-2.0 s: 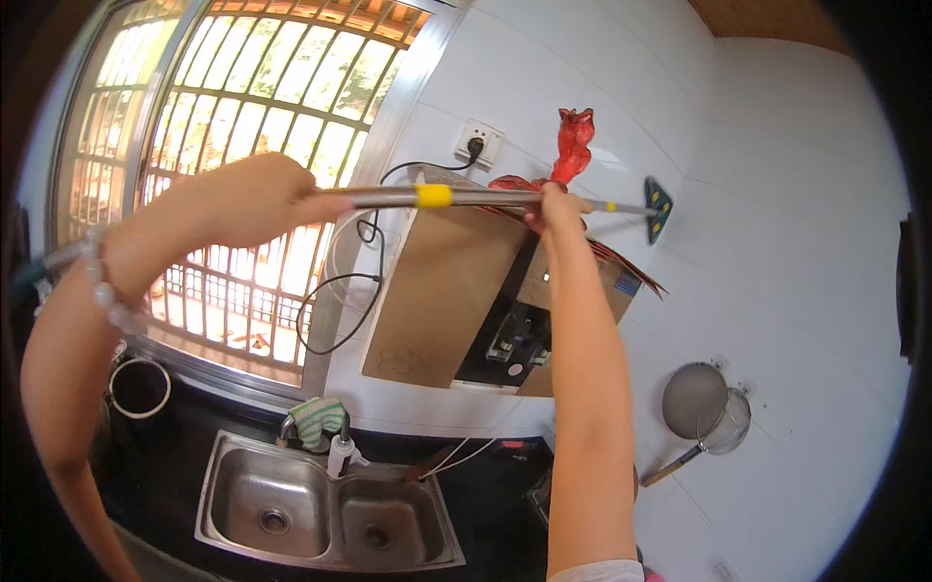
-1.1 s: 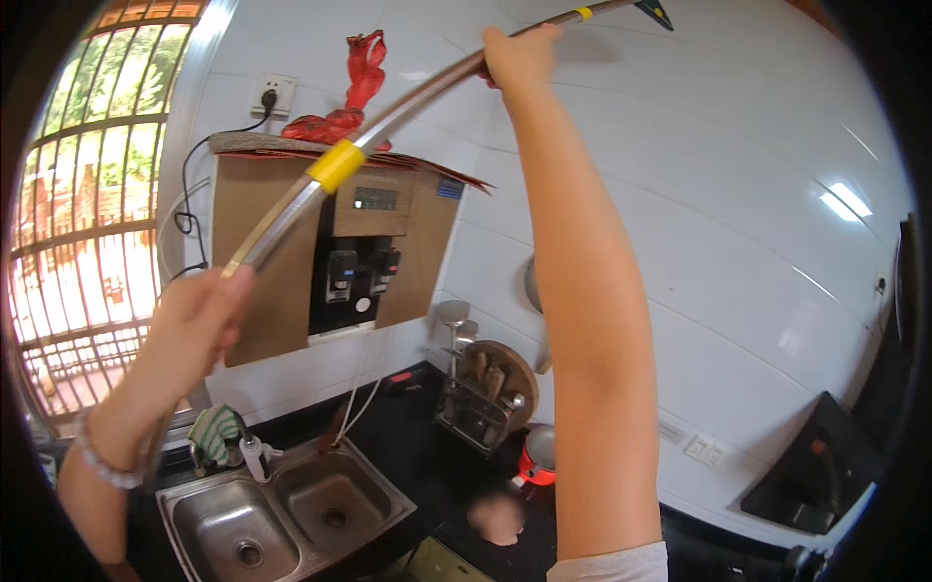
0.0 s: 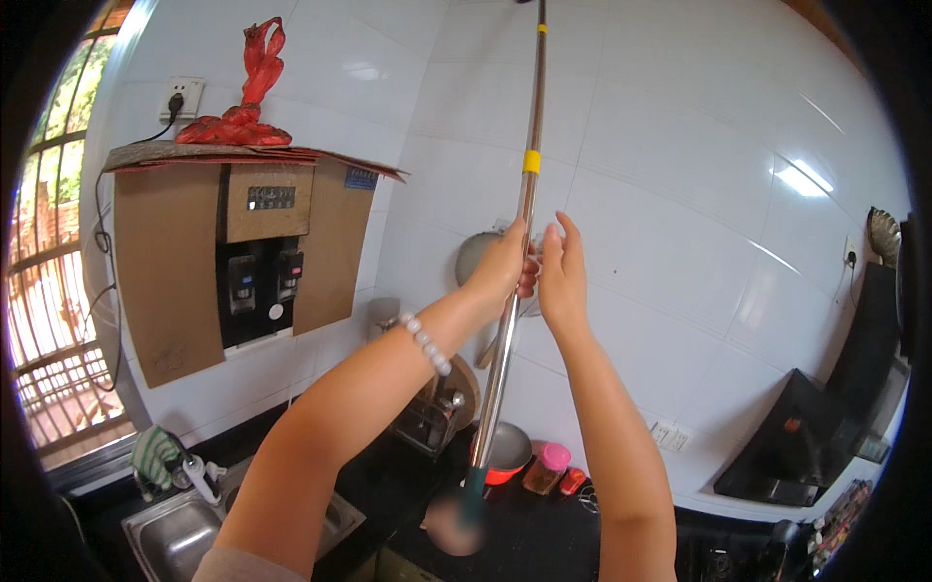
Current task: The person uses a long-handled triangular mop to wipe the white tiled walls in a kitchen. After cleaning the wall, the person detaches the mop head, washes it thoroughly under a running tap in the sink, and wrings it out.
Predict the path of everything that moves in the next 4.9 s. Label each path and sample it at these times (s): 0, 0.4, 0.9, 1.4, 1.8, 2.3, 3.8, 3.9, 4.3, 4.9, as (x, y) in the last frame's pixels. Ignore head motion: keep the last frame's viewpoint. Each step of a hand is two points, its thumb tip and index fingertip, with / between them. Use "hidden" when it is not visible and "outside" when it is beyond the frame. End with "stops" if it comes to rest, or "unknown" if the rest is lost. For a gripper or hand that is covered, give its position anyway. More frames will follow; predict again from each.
long-handled triangular mop: (536, 124) (513, 110) (487, 148) (513, 281) (492, 222) (452, 214) (620, 333) (582, 330) (500, 329) (671, 447)
left hand: (520, 222)/(532, 254) (506, 221)/(518, 246) (481, 270)/(489, 296) (521, 459)/(536, 477) (494, 364)/(510, 382) (453, 342)/(468, 368) (553, 528)/(570, 537) (542, 525)/(559, 538) (507, 514)/(516, 536) outside
right hand: (552, 230)/(558, 219) (507, 159)/(533, 135) (484, 212)/(502, 180) (509, 390)/(528, 350) (490, 301)/(506, 265) (452, 290)/(466, 254) (572, 457)/(604, 424) (553, 456)/(583, 422) (498, 448)/(518, 406) (658, 572)/(685, 538)

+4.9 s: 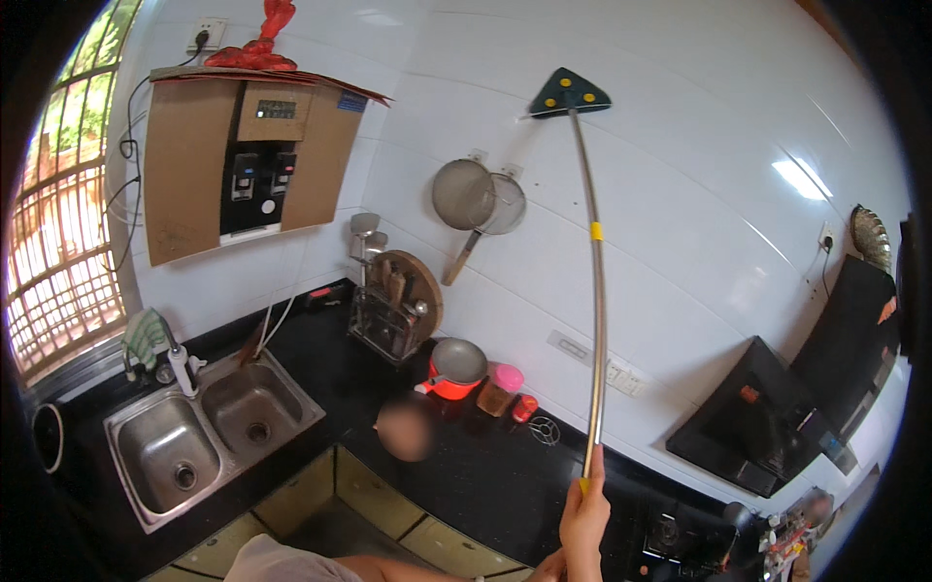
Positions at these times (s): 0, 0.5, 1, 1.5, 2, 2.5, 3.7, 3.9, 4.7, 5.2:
long-handled triangular mop: (600, 356) (717, 438) (643, 421) (531, 307) (475, 219) (428, 193) (679, 394) (687, 406) (511, 214) (580, 290)
left hand: (577, 550)/(593, 554) outside (556, 568)/outside (500, 491)/(510, 510) (459, 250)/(473, 272) (449, 211)/(452, 233) (679, 409)/(670, 424) (695, 433)/(685, 447) (514, 227)/(513, 238) (576, 300)/(573, 311)
right hand: (578, 485)/(605, 449) (642, 534)/(678, 513) (555, 529)/(593, 507) (500, 419)/(528, 384) (462, 331)/(481, 281) (458, 333)/(466, 307) (668, 581)/(679, 541) outside/(680, 558) (551, 357)/(549, 327) (620, 437)/(615, 406)

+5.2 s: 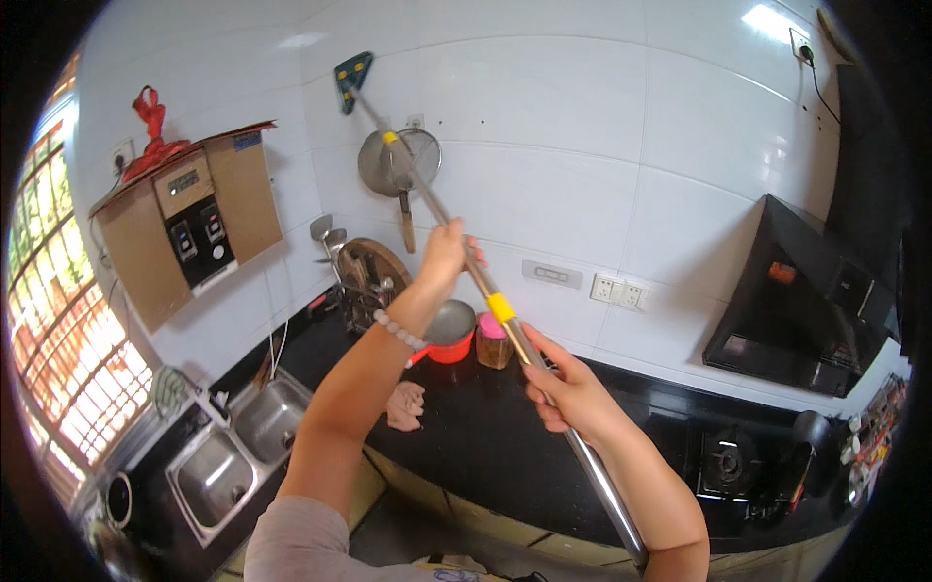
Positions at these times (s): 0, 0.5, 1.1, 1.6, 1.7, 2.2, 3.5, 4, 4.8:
long-handled triangular mop: (435, 208) (743, 321) (729, 296) (660, 195) (680, 172) (807, 386) (696, 125) (712, 431) (715, 58)
left hand: (464, 219)/(469, 233) (756, 359)/(751, 383) (708, 230)/(701, 251) (634, 139)/(632, 159) (682, 176)/(679, 196) (824, 423)/(814, 427) (707, 137)/(695, 147) (713, 479)/(700, 477) (736, 88)/(719, 95)
right hand: (532, 375)/(529, 334) (755, 541)/(761, 496) (758, 439)/(751, 393) (731, 338)/(714, 295) (758, 377)/(745, 334) (794, 560)/(791, 531) (724, 313)/(699, 358) (643, 566)/outside (728, 237)/(713, 296)

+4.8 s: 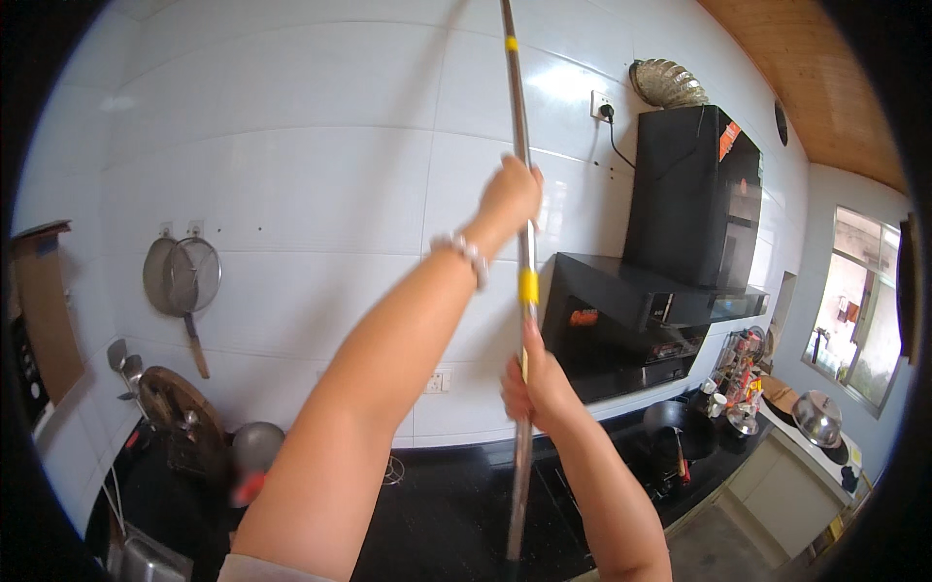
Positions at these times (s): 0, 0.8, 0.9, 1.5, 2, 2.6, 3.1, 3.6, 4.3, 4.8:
long-handled triangular mop: (521, 145) (558, 186) (577, 260) (557, 191) (419, 40) (496, 185) (513, 513) (426, 379) (223, 181) (333, 406)
left hand: (539, 170)/(518, 178) (560, 195)/(540, 210) (576, 270)/(556, 287) (581, 222)/(568, 250) (434, 96)/(432, 93) (524, 231)/(493, 228) outside (465, 459)/(451, 459) (239, 209)/(238, 219) (361, 484)/(351, 477)
right hand: (540, 324)/(535, 382) (598, 365)/(601, 420) (615, 437)/(613, 487) (582, 326)/(605, 296) (438, 125)/(444, 117) (526, 321)/(536, 302) outside (461, 525)/(481, 502) (244, 274)/(247, 252) (373, 529)/(387, 516)

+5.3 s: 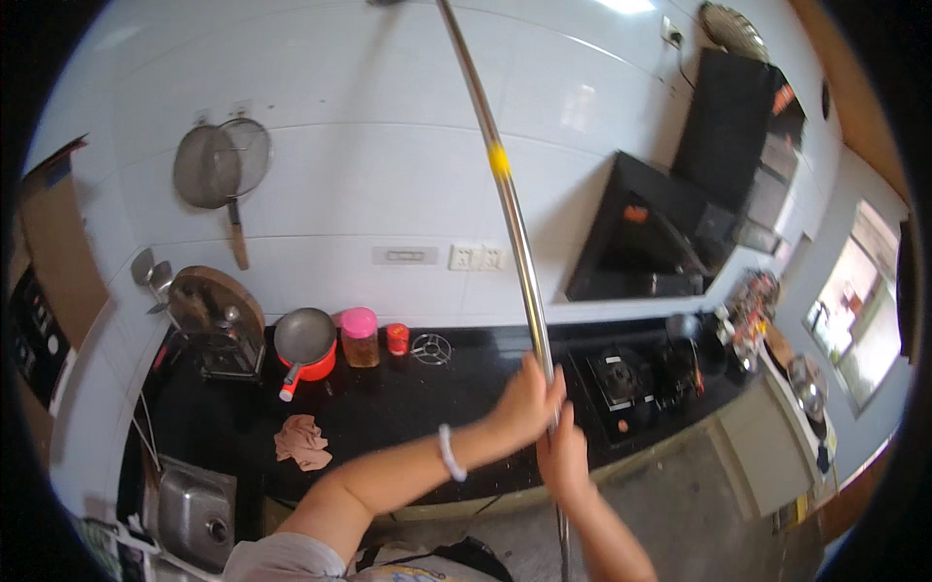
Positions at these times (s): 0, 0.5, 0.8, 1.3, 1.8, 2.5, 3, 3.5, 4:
long-handled triangular mop: (532, 298) (477, 4) (558, 85) (586, 247) (519, 408) (448, 245) (242, 247) (179, 245) (203, 229)
left hand: (560, 372)/(538, 367) (505, 40)/(475, 40) (558, 128)/(534, 110) (581, 324)/(565, 310) (548, 485)/(533, 474) (498, 344)/(486, 336) (287, 276)/(285, 274) (222, 260)/(222, 263) (238, 236)/(245, 242)
right hand: (541, 426)/(558, 407) (476, 114)/(487, 115) (520, 189)/(531, 185) (546, 365)/(562, 357) (528, 516)/(543, 503) (485, 399)/(497, 383) (311, 330)/(320, 311) (237, 329)/(250, 344) (263, 311)/(282, 332)

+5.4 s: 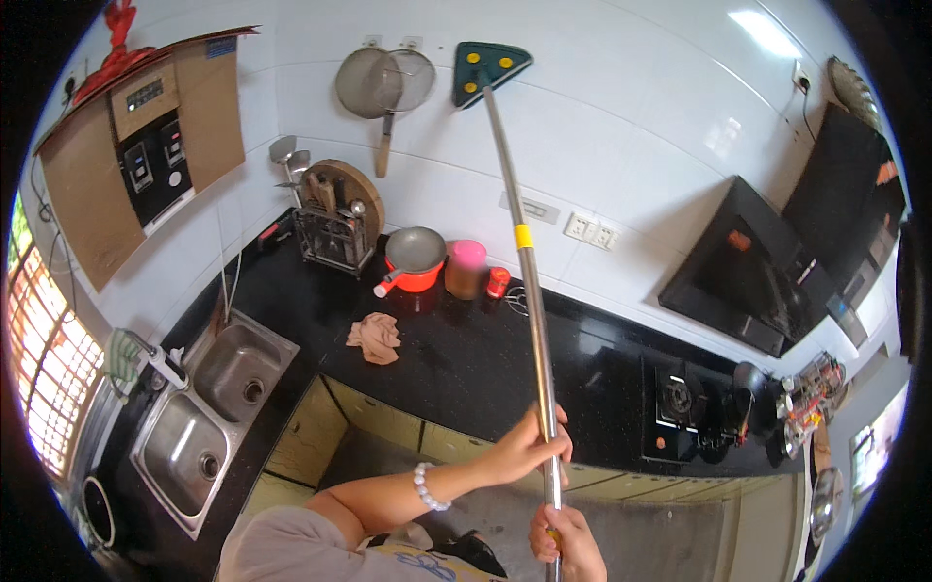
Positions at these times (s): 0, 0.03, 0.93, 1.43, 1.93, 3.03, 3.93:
long-handled triangular mop: (542, 364) (546, 370) (691, 420) (526, 379) (577, 396) (686, 449) (632, 430)
left hand: (561, 421)/(558, 409) (561, 415)/(559, 402) (699, 457)/(691, 455) (543, 388)/(542, 392) (597, 415)/(594, 415) (682, 461)/(675, 473) (631, 462)/(628, 457)
right hand: (549, 505)/(546, 527) (552, 507)/(549, 528) (664, 553)/(663, 576) (579, 489)/(588, 505) (611, 523)/(615, 544) (652, 569)/outside (575, 573)/outside

